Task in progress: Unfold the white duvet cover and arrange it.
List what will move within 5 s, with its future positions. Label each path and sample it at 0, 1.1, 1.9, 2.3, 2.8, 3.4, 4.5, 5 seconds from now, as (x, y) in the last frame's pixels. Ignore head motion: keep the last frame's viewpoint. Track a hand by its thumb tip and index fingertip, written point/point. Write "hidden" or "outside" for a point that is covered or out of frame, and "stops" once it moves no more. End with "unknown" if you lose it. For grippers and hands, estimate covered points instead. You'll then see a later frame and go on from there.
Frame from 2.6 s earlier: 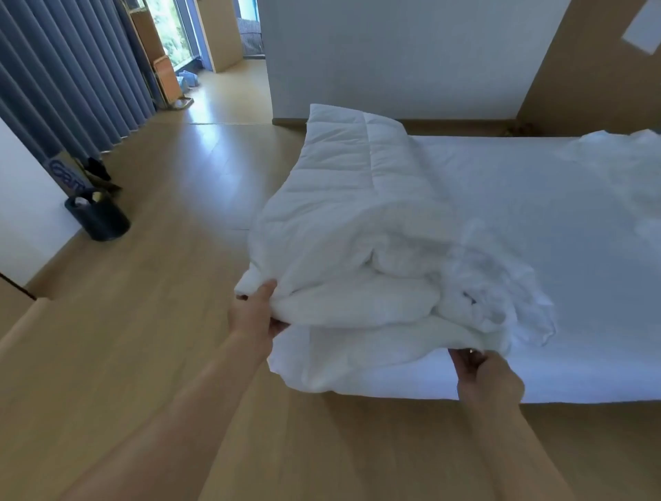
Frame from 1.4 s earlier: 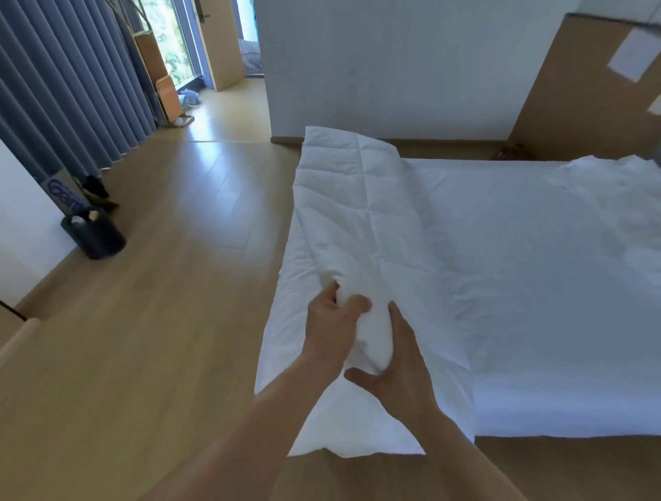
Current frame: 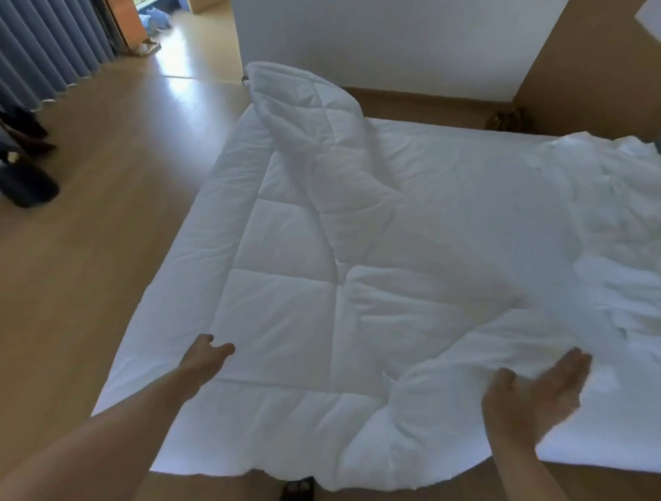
white quilted duvet insert: (341, 279) (297, 270) (522, 217) (497, 225) (555, 259) (341, 253) stops
left hand: (233, 347)/(211, 338) (204, 283)/(206, 276) outside outside (658, 297)/(615, 272) (526, 333)/(481, 307) (75, 308)/(78, 303) (102, 251)/(108, 250)
right hand: (530, 379)/(586, 355) (390, 369)/(406, 353) outside (656, 310)/(649, 311) outside (624, 321)/(613, 300) (174, 323)/(196, 310) (162, 310)/(204, 299)

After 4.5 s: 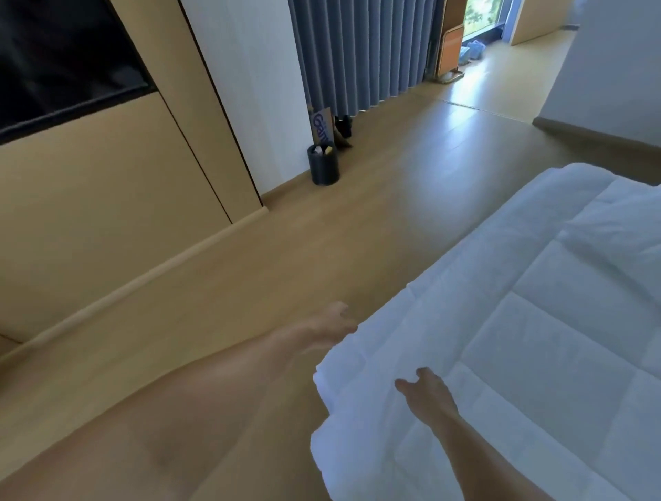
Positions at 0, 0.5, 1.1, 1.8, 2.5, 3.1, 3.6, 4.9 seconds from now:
white quilted duvet insert: (547, 351) (547, 351) (585, 380) (541, 248) outside outside (633, 277) (618, 275)
left hand: (351, 330)/(349, 318) (372, 273)/(373, 270) (435, 301)/(425, 297) (462, 233)/(459, 229) (436, 203)/(437, 208) (516, 133)/(513, 139) (577, 135)/(573, 138) (583, 126)/(581, 128)
right hand: (400, 381)/(418, 375) (386, 346)/(420, 357) (348, 365)/(402, 387) (389, 318)/(388, 304) (380, 258)/(400, 272) (492, 167)/(513, 170) (548, 158)/(572, 168) (579, 139)/(575, 139)

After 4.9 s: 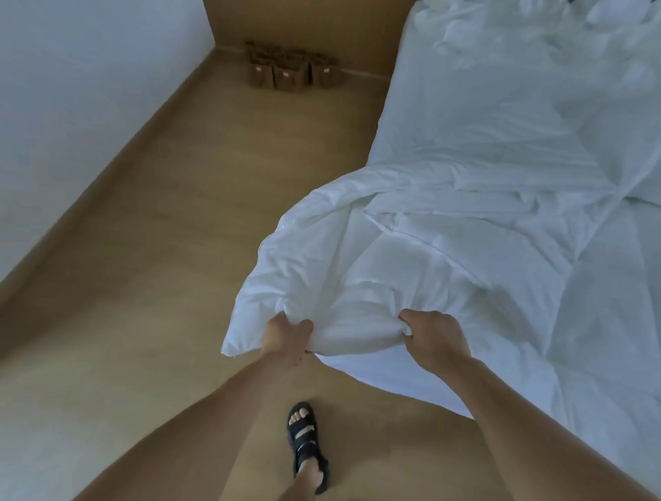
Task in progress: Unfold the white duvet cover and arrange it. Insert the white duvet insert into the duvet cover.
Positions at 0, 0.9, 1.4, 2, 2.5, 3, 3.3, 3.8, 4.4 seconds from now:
white quilted duvet insert: (496, 258) (521, 296) (521, 296) (554, 262) (516, 119) (510, 77) (521, 28) outside outside
left hand: (304, 328)/(300, 330) (306, 337)/(302, 341) (369, 213)/(364, 209) (416, 134)/(415, 136) outside outside outside outside outside
right hand: (411, 327)/(408, 332) (430, 380)/(441, 365) (447, 298)/(445, 313) (506, 262)/(511, 277) (402, 17)/outside outside/(405, 1) outside outside outside

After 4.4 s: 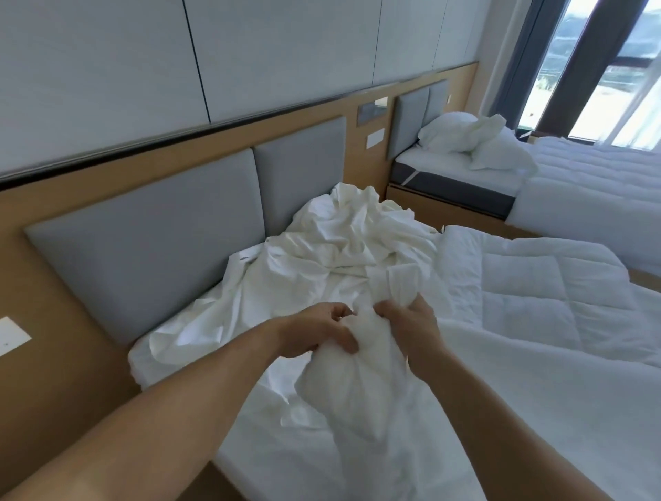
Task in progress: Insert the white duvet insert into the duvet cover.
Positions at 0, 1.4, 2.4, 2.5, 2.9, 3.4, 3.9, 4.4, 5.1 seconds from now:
white quilted duvet insert: (527, 351) (455, 301) stops
white duvet cover: (305, 274) (322, 254) (316, 289) (318, 288) (312, 291) (315, 285) (315, 277) (309, 292) (309, 289)
left hand: (355, 352)/(360, 334) (296, 250)/(299, 255) (284, 228)/(276, 235) (280, 220)/(276, 230) (263, 238)/(258, 233) (271, 247)/(273, 251) (312, 297)/(309, 302) (302, 321)/(303, 325) (316, 294)/(316, 297)
right hand: (379, 306)/(385, 299) (311, 315)/(324, 323) (291, 213)/(291, 210) (305, 223)/(310, 220) (354, 220)/(351, 216) (359, 254)/(353, 254) (291, 307)/(279, 293) (283, 351)/(272, 345) (337, 289)/(339, 281)

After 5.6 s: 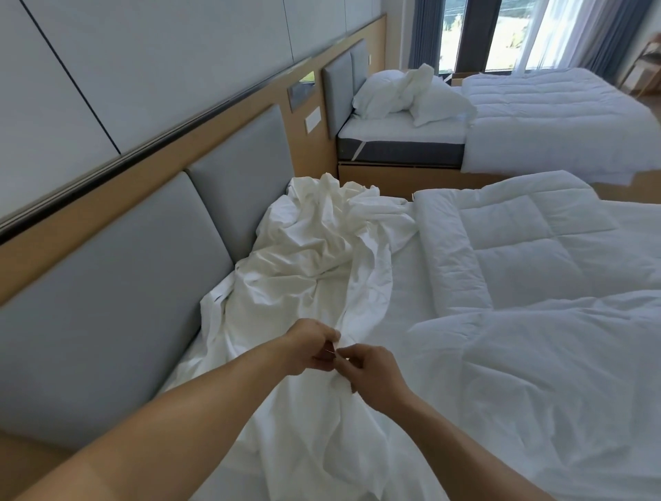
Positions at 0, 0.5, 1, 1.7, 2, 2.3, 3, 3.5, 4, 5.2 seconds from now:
white duvet cover: (305, 310) (306, 304) (305, 313) (300, 305) (288, 319) (271, 327) (272, 297) (315, 297) (304, 297) (280, 302)
left hand: (338, 337)/(339, 342) (332, 326)/(344, 335) (270, 270)/(275, 265) (303, 229)/(315, 230) (336, 306)/(342, 302) (325, 303)/(327, 299) (328, 280)/(334, 284) (347, 285)/(343, 286) (337, 315)/(336, 297) (325, 276)/(319, 277)
right hand: (337, 356)/(330, 362) (344, 344)/(349, 354) (424, 356)/(431, 355) (359, 310)/(354, 327) (349, 270)/(337, 284) (317, 308)/(319, 301) (343, 304)/(340, 312) (378, 285)/(373, 286) (371, 299)/(376, 306) (352, 313)/(352, 309)

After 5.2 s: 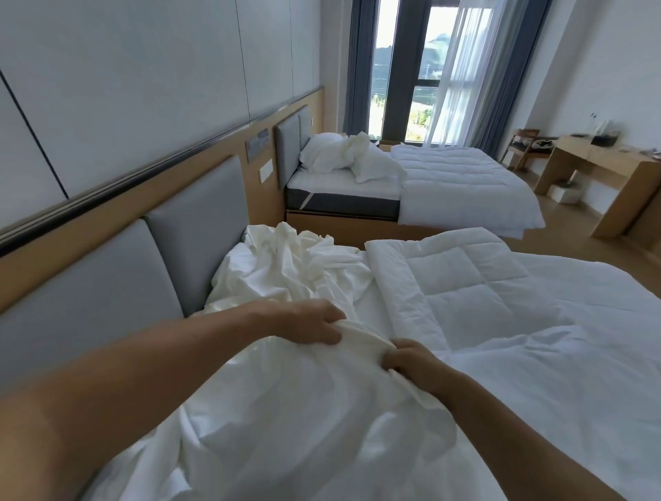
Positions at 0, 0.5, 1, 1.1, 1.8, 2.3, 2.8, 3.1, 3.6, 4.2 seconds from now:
white duvet cover: (294, 367) (296, 373) (289, 372) (291, 373) (283, 378) (280, 381) (282, 377) (276, 376) (273, 370) (275, 369)
left hand: (336, 335)/(331, 337) (354, 367)/(354, 363) (335, 389)/(332, 369) (334, 365)/(332, 359) (320, 370)/(321, 364) (314, 379)/(321, 364) (333, 354)/(332, 358) (328, 383)/(332, 364) (325, 386)/(328, 368) (318, 359)/(316, 351)
right hand: (375, 372)/(373, 368) (380, 408)/(368, 390) (363, 396)/(366, 389) (369, 400)/(369, 388) (349, 408)/(340, 394) (340, 397)/(342, 394) (357, 377)/(352, 374) (337, 391)/(338, 380) (346, 400)/(345, 391) (362, 409)/(351, 395)

